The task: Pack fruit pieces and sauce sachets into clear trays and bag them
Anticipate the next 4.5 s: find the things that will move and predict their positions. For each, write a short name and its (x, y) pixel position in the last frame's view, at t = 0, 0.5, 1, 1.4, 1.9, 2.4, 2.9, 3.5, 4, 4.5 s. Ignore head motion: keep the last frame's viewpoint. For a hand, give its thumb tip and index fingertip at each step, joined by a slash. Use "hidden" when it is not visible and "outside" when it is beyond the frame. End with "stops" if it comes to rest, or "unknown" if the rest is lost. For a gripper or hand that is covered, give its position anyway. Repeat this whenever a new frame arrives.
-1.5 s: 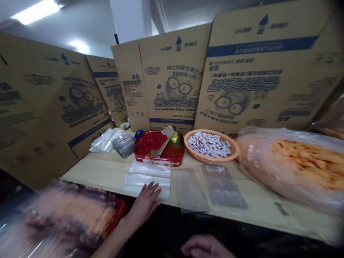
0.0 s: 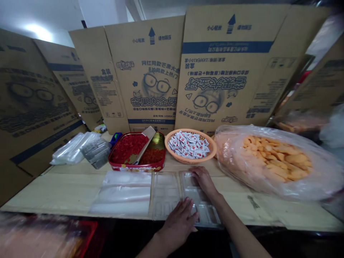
clear compartment tray: (198, 199) (190, 183) (192, 193) (202, 197) (197, 187) (199, 186) (206, 187) (211, 187) (206, 191) (196, 188)
stack of clear trays: (198, 201) (192, 184) (194, 192) (202, 200) (199, 196) stops
orange mango slice: hidden hidden hidden hidden hidden hidden hidden (243, 148) (201, 172) (190, 172)
right hand: (192, 173)/(190, 172) (194, 173)/(190, 172) (192, 172)/(188, 171) (198, 170)/(194, 166) (208, 157)/(204, 153) (247, 149)/(246, 151) (258, 156)/(253, 152) (251, 150)/(248, 147) (219, 160)/(216, 161) unknown

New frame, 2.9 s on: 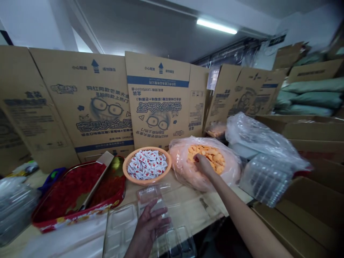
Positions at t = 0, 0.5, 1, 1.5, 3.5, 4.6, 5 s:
clear compartment tray: (159, 210) (162, 209) (159, 214) (151, 215) (100, 239) (75, 254) (74, 256)
orange mango slice: hidden (184, 159) (155, 194) (146, 197) (85, 222) (54, 239) (53, 242)
orange mango slice: hidden hidden hidden hidden (95, 214) (68, 227) (67, 229)
bunch of white and red sachets: hidden hidden hidden hidden (122, 181) (78, 244) (70, 248)
left hand: (161, 215)/(156, 202) (167, 212)/(159, 198) (159, 215)/(152, 199) (147, 221)/(142, 203) outside/(84, 231) outside/(60, 243) outside/(58, 248)
right hand: (197, 163)/(194, 160) (189, 161)/(188, 157) (168, 176)/(166, 177) unknown

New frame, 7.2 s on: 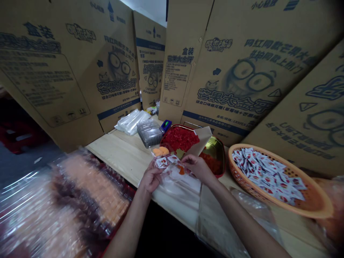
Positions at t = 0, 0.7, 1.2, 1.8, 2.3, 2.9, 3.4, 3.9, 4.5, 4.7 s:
clear compartment tray: (169, 168) (169, 169) (169, 169) (168, 167) (167, 170) (161, 173) (158, 174) (163, 185) (170, 195) (171, 195)
orange mango slice: (157, 152) (157, 152) (158, 152) (157, 153) (156, 154) (149, 157) (147, 159) (152, 168) (160, 178) (161, 178)
orange mango slice: (164, 150) (163, 150) (164, 151) (164, 151) (163, 153) (156, 155) (154, 157) (160, 167) (168, 178) (169, 178)
bunch of white and red sachets: (166, 161) (166, 161) (166, 161) (166, 162) (165, 163) (159, 167) (157, 170) (162, 179) (169, 191) (169, 189)
small dark orange fruit piece: (182, 171) (181, 171) (180, 171) (180, 171) (179, 173) (174, 177) (172, 181) (177, 193) (183, 210) (182, 205)
small dark orange fruit piece: hidden (165, 173) (166, 174) (164, 176) (163, 177) (158, 184) (155, 189) (159, 201) (163, 216) (164, 209)
small red fruit piece: hidden hidden hidden hidden hidden (165, 179) (163, 183) (167, 194) (171, 210) (172, 205)
left hand: (163, 170)/(160, 157) (161, 165)/(159, 157) (161, 165)/(159, 157) (159, 166)/(158, 158) (157, 168)/(155, 159) (150, 173)/(148, 162) (148, 177)/(146, 166) (153, 189)/(152, 175) (159, 201)/(156, 183) (162, 196)/(160, 183)
right hand: (181, 163)/(182, 163) (184, 172)/(182, 173) (177, 167)/(173, 169) (205, 167)/(205, 169) (203, 159)/(202, 160) (179, 151)/(177, 153) (171, 157)/(169, 155) (206, 184)/(203, 182) (210, 186)/(211, 185) (212, 186)/(211, 185)

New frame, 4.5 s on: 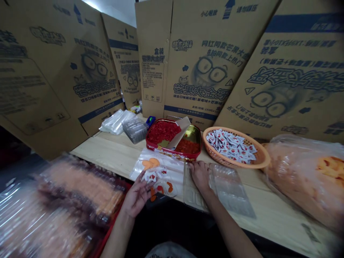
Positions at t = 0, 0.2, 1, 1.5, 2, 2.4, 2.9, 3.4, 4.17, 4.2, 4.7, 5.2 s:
clear plastic tray lid: (199, 186) (198, 185) (199, 186) (200, 190) (206, 187) (205, 188) (206, 188) (205, 188) (215, 180) (208, 176) (165, 180) (189, 199)
small dark orange fruit piece: (170, 187) (170, 184) (172, 179) (172, 179) (172, 179) (172, 179) (172, 179) (172, 179) (172, 179) (172, 179) hidden hidden
small dark orange fruit piece: (153, 195) (155, 190) (157, 185) stops
small red fruit piece: (160, 189) (161, 186) (163, 181) stops
left hand: (147, 182)/(145, 170) (151, 178)/(148, 170) (179, 204)/(178, 200) (194, 210)/(195, 212) (210, 208)/(209, 209) (211, 207)/(211, 207) (214, 209)/(214, 209) (214, 216)/(196, 192) (208, 220)/(183, 198) (206, 222)/(182, 198) (160, 201)/(165, 200) (182, 190)/(181, 196)
right hand: (191, 165)/(192, 164) (191, 163)/(191, 163) (198, 213)/(193, 198) (200, 217)/(196, 198) (214, 213)/(208, 196) (216, 212)/(211, 195) (217, 212)/(211, 196) (210, 216)/(207, 198) (223, 204)/(221, 193) (216, 204)/(213, 193) (177, 200)/(167, 193) (193, 210)/(187, 183)

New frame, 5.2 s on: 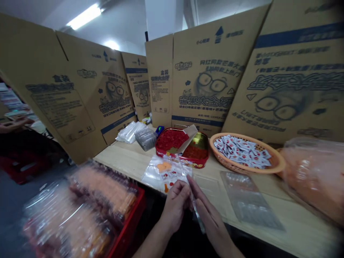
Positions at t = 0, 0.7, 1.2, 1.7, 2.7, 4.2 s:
clear compartment tray: (169, 178) (169, 178) (169, 178) (170, 178) (167, 175) (152, 137)
clear plastic tray lid: (192, 193) (199, 187) (212, 207) (209, 199) (168, 177) hidden
orange mango slice: (161, 168) (161, 168) (161, 168) (162, 167) (160, 164) (147, 139)
orange mango slice: (167, 166) (167, 166) (167, 166) (167, 166) (166, 162) (152, 137)
left hand: (186, 185)/(186, 192) (208, 202)/(201, 193) (195, 193)/(181, 176) (161, 169)/(152, 160) (160, 168)/(155, 163) (102, 22)/(102, 30)
right hand: (196, 203)/(191, 180) (206, 211)/(203, 185) (203, 224)/(194, 202) (203, 205)/(195, 192) (170, 168)/(172, 169) unknown

